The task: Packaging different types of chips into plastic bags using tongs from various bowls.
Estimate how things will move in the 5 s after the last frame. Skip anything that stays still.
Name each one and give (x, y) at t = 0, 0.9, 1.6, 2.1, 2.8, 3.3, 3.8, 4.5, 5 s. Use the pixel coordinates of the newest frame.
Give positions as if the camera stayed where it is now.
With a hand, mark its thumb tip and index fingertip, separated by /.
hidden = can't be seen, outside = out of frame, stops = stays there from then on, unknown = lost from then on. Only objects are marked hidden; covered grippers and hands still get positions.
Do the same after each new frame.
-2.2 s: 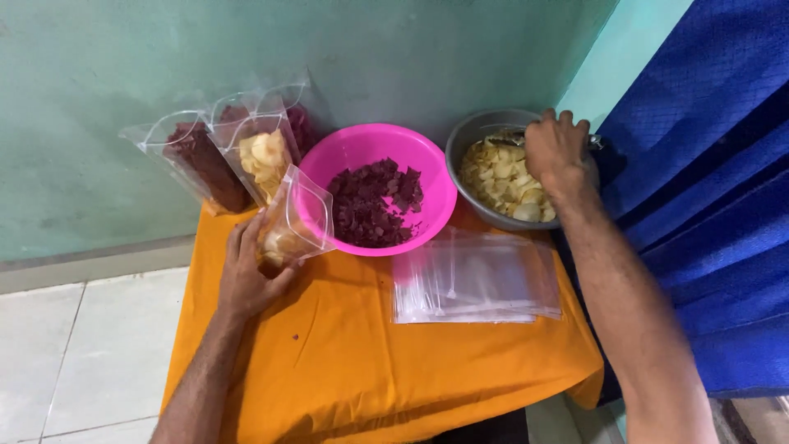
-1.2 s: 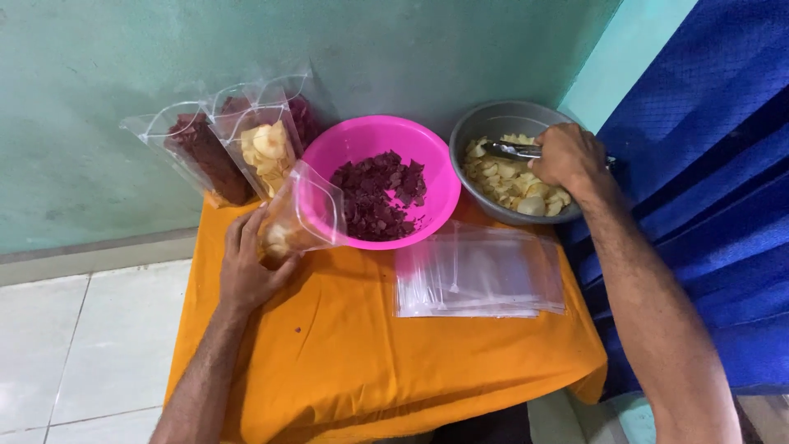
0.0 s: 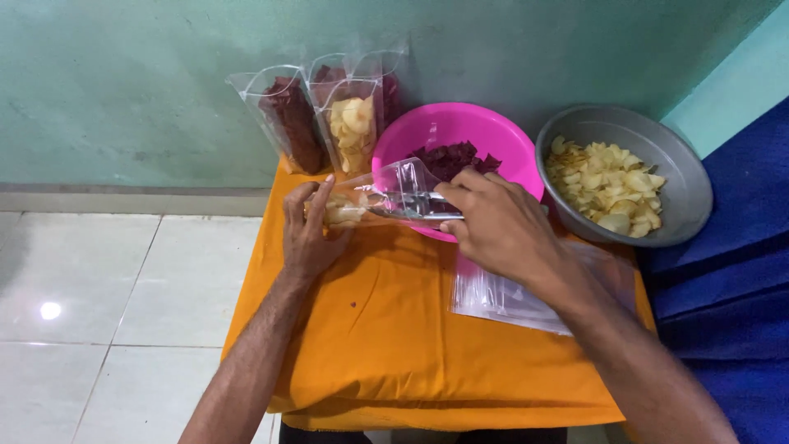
clear plastic zip bag of yellow chips: (376, 200) (377, 192) (378, 189) (378, 189) (378, 194) (372, 198) (366, 178) (318, 186) (331, 183)
metal tongs: (438, 207) (633, 158) (662, 164) (656, 175) (517, 206) (453, 206) (619, 172) (615, 198) (615, 198)
yellow chip: hidden hidden hidden hidden (444, 192) (375, 201) hidden hidden hidden
left hand: (351, 219)/(330, 178) (355, 225)/(342, 182) (358, 224)/(345, 184) (355, 224)/(345, 185) (350, 212)/(335, 183) (352, 212)/(332, 186) (344, 215)/(341, 190) (350, 228)/(337, 183) (361, 237)/(337, 200)
right hand: (447, 225)/(437, 195) (639, 183)/(652, 141) (659, 177)/(660, 144) (660, 188)/(656, 177) (534, 239)/(529, 200) (469, 231)/(460, 184) (610, 195)/(643, 179) (394, 271)/(389, 220) (344, 234)/(367, 197)

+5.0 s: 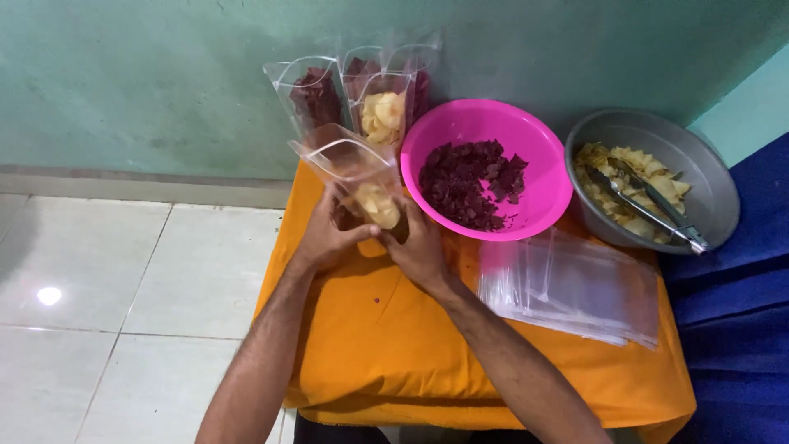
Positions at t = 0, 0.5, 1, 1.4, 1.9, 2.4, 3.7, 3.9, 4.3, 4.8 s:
clear plastic zip bag of yellow chips: (357, 179) (355, 187) (345, 180) (345, 179) (344, 195) (360, 199) (364, 190) (363, 185) (360, 191) (367, 190)
left hand: (388, 234)/(363, 196) (391, 241)/(363, 219) (382, 227)/(359, 215) (380, 223)/(367, 217) (385, 249)/(371, 191) (383, 240)/(375, 213) (380, 229)/(362, 205) (382, 226)/(374, 199) (390, 226)/(369, 202) (386, 238)/(359, 200)
right hand: (369, 230)/(392, 193) (379, 239)/(391, 204) (379, 231)/(390, 197) (370, 241)/(388, 199) (374, 247)/(387, 209) (378, 248)/(390, 225) (388, 225)/(393, 196) (391, 221)/(388, 215) (394, 218)/(391, 216) (390, 222)/(396, 211)

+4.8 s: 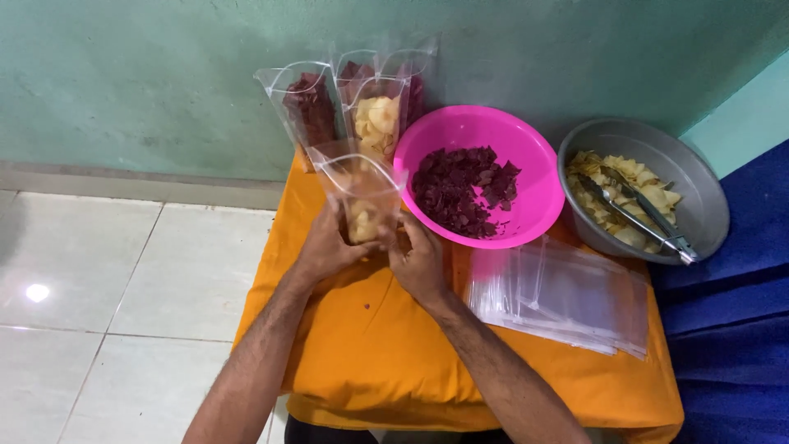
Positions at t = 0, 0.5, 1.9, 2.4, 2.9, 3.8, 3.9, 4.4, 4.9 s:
clear plastic zip bag of yellow chips: (360, 195) (361, 196) (340, 188) (349, 205) (322, 190) (376, 241) (380, 237) (380, 260) (374, 237)
left hand: (379, 243)/(353, 205) (380, 253)/(364, 211) (344, 216)/(364, 202) (342, 206)/(370, 212) (375, 275)/(373, 203) (380, 264)/(367, 187) (377, 257)/(364, 198) (368, 243)/(364, 204) (367, 241)/(359, 198)
right hand: (382, 228)/(390, 217) (390, 230)/(387, 215) (384, 224)/(381, 208) (390, 221)/(381, 221) (376, 229)/(378, 196) (351, 257)/(372, 228) (350, 254)/(373, 224) (348, 288)/(354, 230) (363, 264)/(379, 215)

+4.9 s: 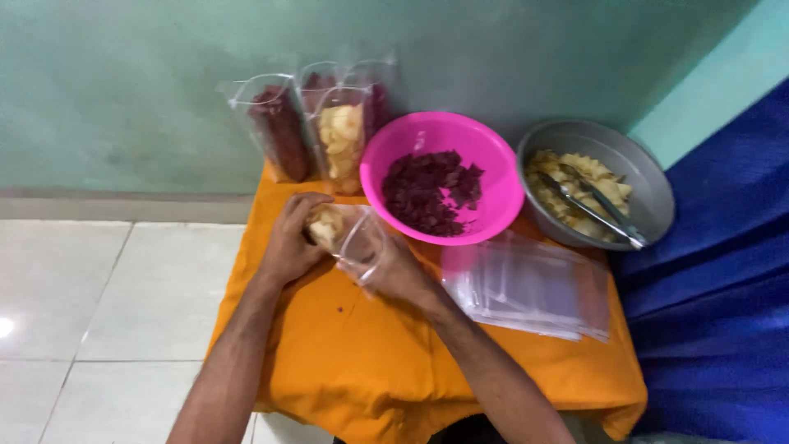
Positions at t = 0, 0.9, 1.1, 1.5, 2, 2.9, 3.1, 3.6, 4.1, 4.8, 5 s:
clear plastic zip bag of yellow chips: (348, 238) (358, 192) (362, 193) (371, 191) (373, 176) (365, 192) (362, 187) (363, 194) (365, 194) (366, 180) (371, 174)
metal tongs: (593, 207) (617, 167) (625, 157) (619, 156) (519, 159) (517, 175) (507, 187) (500, 166) (505, 172) (468, 150) (421, 154)
yellow chip: hidden hidden hidden hidden (444, 148) (464, 220) (464, 220) (458, 203) (452, 189) (401, 152) hidden
left hand: (342, 243)/(332, 201) (340, 220)/(330, 171) (338, 224)/(331, 173) (339, 220)/(329, 168) (342, 215)/(322, 169) (347, 221)/(328, 182) (343, 221)/(318, 183) (339, 222)/(320, 183) (339, 217)/(319, 180) (331, 209)/(310, 172) (355, 217)/(323, 175)
right hand: (337, 263)/(350, 216) (606, 186)/(621, 153) (625, 168)/(626, 159) (612, 163)/(623, 153) (533, 191)/(534, 151) (521, 205)/(515, 176) (518, 206)/(507, 188) (503, 187)/(497, 175) (516, 186)/(511, 172) (492, 177)/(481, 147) (437, 183)/(427, 148)

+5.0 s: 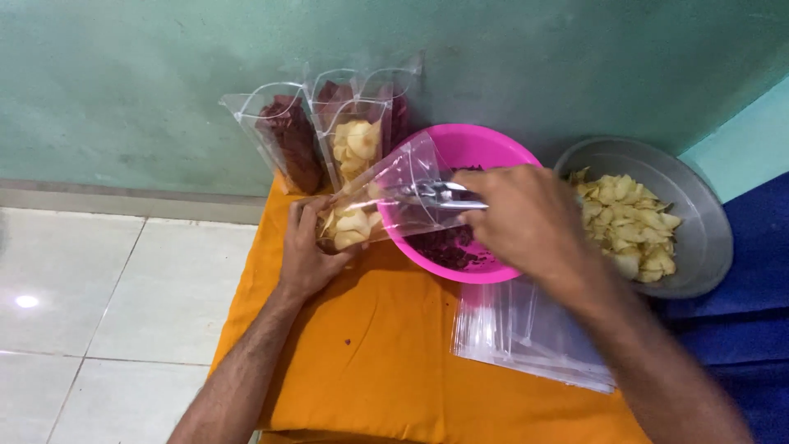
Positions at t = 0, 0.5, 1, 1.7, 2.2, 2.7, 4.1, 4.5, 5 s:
clear plastic zip bag of yellow chips: (386, 199) (377, 194) (375, 199) (386, 204) (383, 205) (360, 189) (380, 199) (380, 210) (377, 212)
metal tongs: (444, 195) (605, 151) (695, 195) (606, 173) (463, 208) (597, 147) (597, 179) (529, 179) (455, 210)
yellow chip: hidden hidden hidden (540, 155) (402, 199) hidden hidden hidden hidden
small clump of yellow chips: hidden hidden hidden hidden hidden hidden (511, 147) (432, 154) (388, 211)
left hand: (366, 246)/(333, 199) (362, 242)/(330, 192) (365, 244)/(337, 195) (358, 240)/(328, 196) (363, 243)/(333, 200) (353, 244)/(340, 223) (345, 243)/(349, 218) (340, 242)/(345, 208) (323, 223)/(339, 219)
right hand: (459, 222)/(449, 180) (595, 185)/(628, 136) (675, 209)/(719, 195) (627, 201)/(633, 178) (469, 232)/(460, 199) (589, 186)/(625, 136) (607, 211)/(626, 167) (544, 206)/(553, 158) (484, 228)/(477, 192)

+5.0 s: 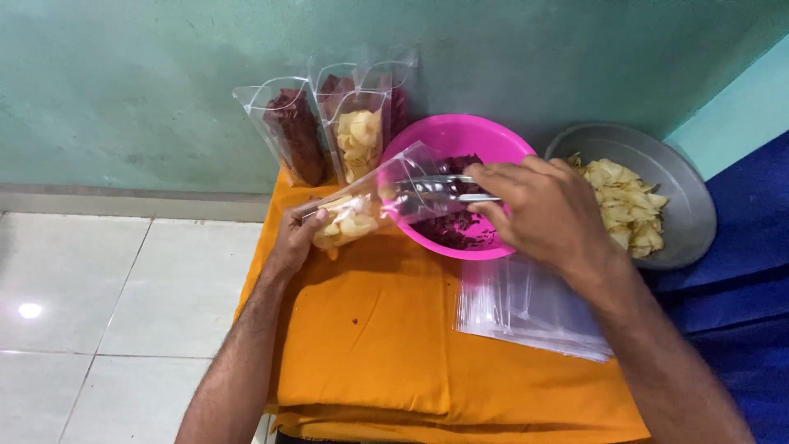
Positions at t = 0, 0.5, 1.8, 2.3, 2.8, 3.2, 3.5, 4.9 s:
clear plastic zip bag of yellow chips: (377, 200) (386, 226) (387, 229) (387, 227) (388, 229) (384, 225) (365, 212) (351, 206)
metal tongs: (451, 190) (454, 221) (450, 245) (466, 233) (446, 247) (456, 240) (563, 209) (646, 183)
left hand: (326, 210)/(341, 208) (325, 206)/(347, 204) (341, 237)/(346, 197) (337, 235)/(347, 201) (343, 234)/(347, 195) (336, 230)/(342, 193) (321, 217)/(334, 195) (288, 189)/(321, 194)
right hand: (478, 206)/(470, 172) (465, 236)/(452, 210) (469, 259)/(459, 240) (482, 269)/(476, 206) (456, 273)/(456, 244) (467, 274)/(458, 234) (576, 249)/(577, 195) (649, 186)/(661, 219)

